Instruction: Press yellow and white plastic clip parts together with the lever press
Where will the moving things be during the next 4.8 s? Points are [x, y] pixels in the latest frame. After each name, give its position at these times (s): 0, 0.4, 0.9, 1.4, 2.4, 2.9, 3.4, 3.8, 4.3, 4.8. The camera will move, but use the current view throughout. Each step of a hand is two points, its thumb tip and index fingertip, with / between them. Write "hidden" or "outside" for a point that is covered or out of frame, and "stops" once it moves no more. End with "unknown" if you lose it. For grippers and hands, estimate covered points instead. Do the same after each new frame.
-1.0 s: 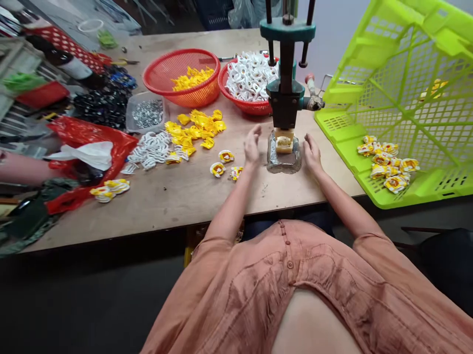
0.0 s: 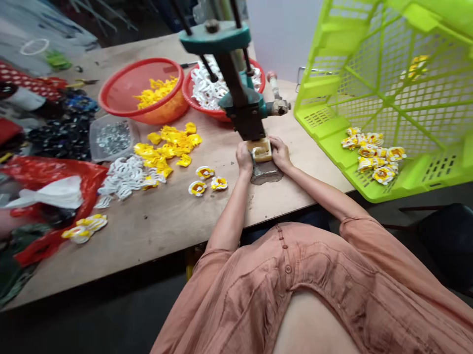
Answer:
press lever with red knob: [275, 90] [275, 90] [275, 90] [275, 90] [275, 90] [275, 90] [300, 129] [289, 152] [273, 60] [274, 94]
yellow and white clip: hidden hidden [328, 148] [277, 177] [262, 153] [263, 154] [263, 154] [263, 154] [261, 153] [246, 163]
right hand: [274, 149]/[264, 139] [287, 144]/[279, 139] [319, 148]/[323, 148] [276, 181]/[275, 169] [267, 152]/[265, 150] [272, 144]/[271, 144] [268, 125]/[280, 127] [272, 174]/[287, 173] [260, 36]/[259, 53] [342, 120]/[347, 127]

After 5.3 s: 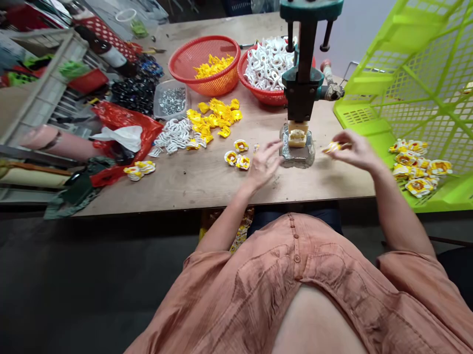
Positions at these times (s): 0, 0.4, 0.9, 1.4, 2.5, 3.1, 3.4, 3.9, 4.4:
press lever with red knob: [329, 79] [329, 79] [329, 79] [329, 79] [329, 79] [370, 76] [329, 143] [367, 14] [330, 77]
yellow and white clip: [332, 148] [300, 156] [296, 142] [296, 139] stops
left hand: [282, 159]/[284, 145] [293, 151]/[298, 157] [295, 145]/[290, 143] [295, 136]/[290, 135] [292, 138]/[289, 134] [304, 161]/[277, 127] [306, 162]/[279, 128] [295, 144]/[283, 130] [293, 135]/[293, 139]
right hand: [329, 153]/[333, 143] [296, 163]/[303, 146] [296, 151]/[301, 141] [300, 143]/[299, 139] [305, 141]/[301, 137] [334, 76]/[332, 91] [305, 161]/[318, 161] outside [362, 98]/[362, 100]

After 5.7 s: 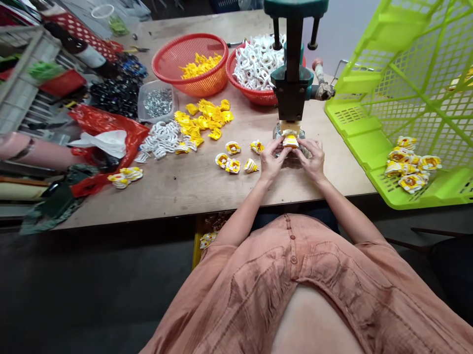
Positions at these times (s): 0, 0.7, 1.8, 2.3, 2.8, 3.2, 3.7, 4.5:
press lever with red knob: [320, 77] [320, 77] [324, 139] [323, 99] [322, 75] stops
yellow and white clip: [290, 141] [289, 137] [290, 139] [290, 139] [288, 135] [285, 139] [243, 156] [249, 152]
yellow and white clip: hidden hidden hidden hidden hidden hidden [341, 133] [289, 139]
left hand: [290, 148]/[286, 139] [286, 139]/[287, 134] [298, 163]/[272, 129] unknown
right hand: [292, 149]/[294, 142] [296, 139]/[293, 136] [303, 127]/[317, 142] unknown

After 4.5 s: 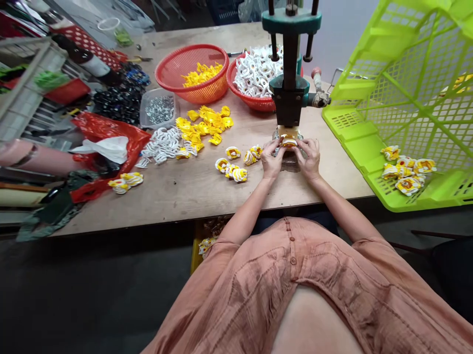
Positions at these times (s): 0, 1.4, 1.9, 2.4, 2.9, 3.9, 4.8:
press lever with red knob: [319, 85] [313, 143] [326, 47] [316, 82] [316, 82] [316, 82] hidden
yellow and white clip: [288, 143] [288, 142] [288, 142] [285, 144] [257, 169] stops
yellow and white clip: hidden hidden hidden hidden [384, 141] [288, 142] [289, 139]
left hand: [285, 144]/[284, 138] [297, 164]/[267, 137] [292, 157]/[276, 140] [282, 140]/[281, 140] [247, 157]/[251, 155] [285, 140]/[283, 136] [299, 166]/[273, 133]
right hand: [294, 146]/[291, 141] [289, 176]/[306, 175] [323, 9]/[317, 34] [342, 130]/[341, 129] [372, 141]/[374, 141] [293, 142]/[291, 139] unknown

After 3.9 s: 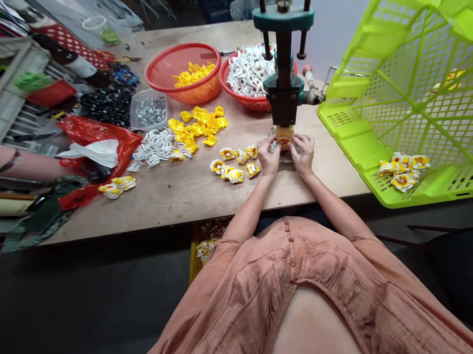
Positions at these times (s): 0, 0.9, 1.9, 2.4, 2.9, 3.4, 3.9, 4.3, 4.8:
press lever with red knob: [310, 82] hidden [332, 129] [315, 53] [313, 79] stops
bunch of yellow and white clips: [404, 170] [404, 170] [404, 170] [404, 170] [350, 159] [338, 156] [323, 166] [332, 166] [387, 139]
left hand: [280, 140]/[279, 136] [296, 165]/[268, 133] [296, 165]/[267, 136] [296, 163]/[265, 137] [343, 189]/[338, 146] [337, 176]/[329, 138] [323, 181]/[315, 150] [327, 177]/[322, 150] [376, 155]/[377, 120]

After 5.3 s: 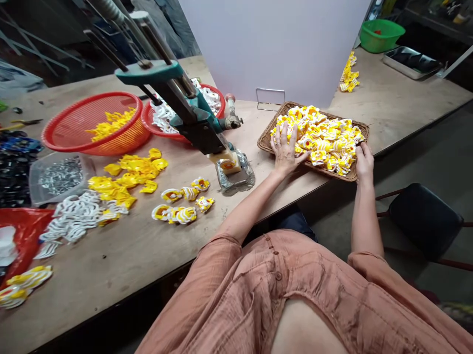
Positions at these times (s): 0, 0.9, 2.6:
wicker tray of clips: [316, 140] [297, 132] [299, 135]
left hand: [310, 152]/[297, 127] [270, 155]/[265, 146] [250, 184]/[213, 162]
right hand: [356, 146]/[357, 141] [281, 156]/[279, 145] [227, 75]/[228, 97]

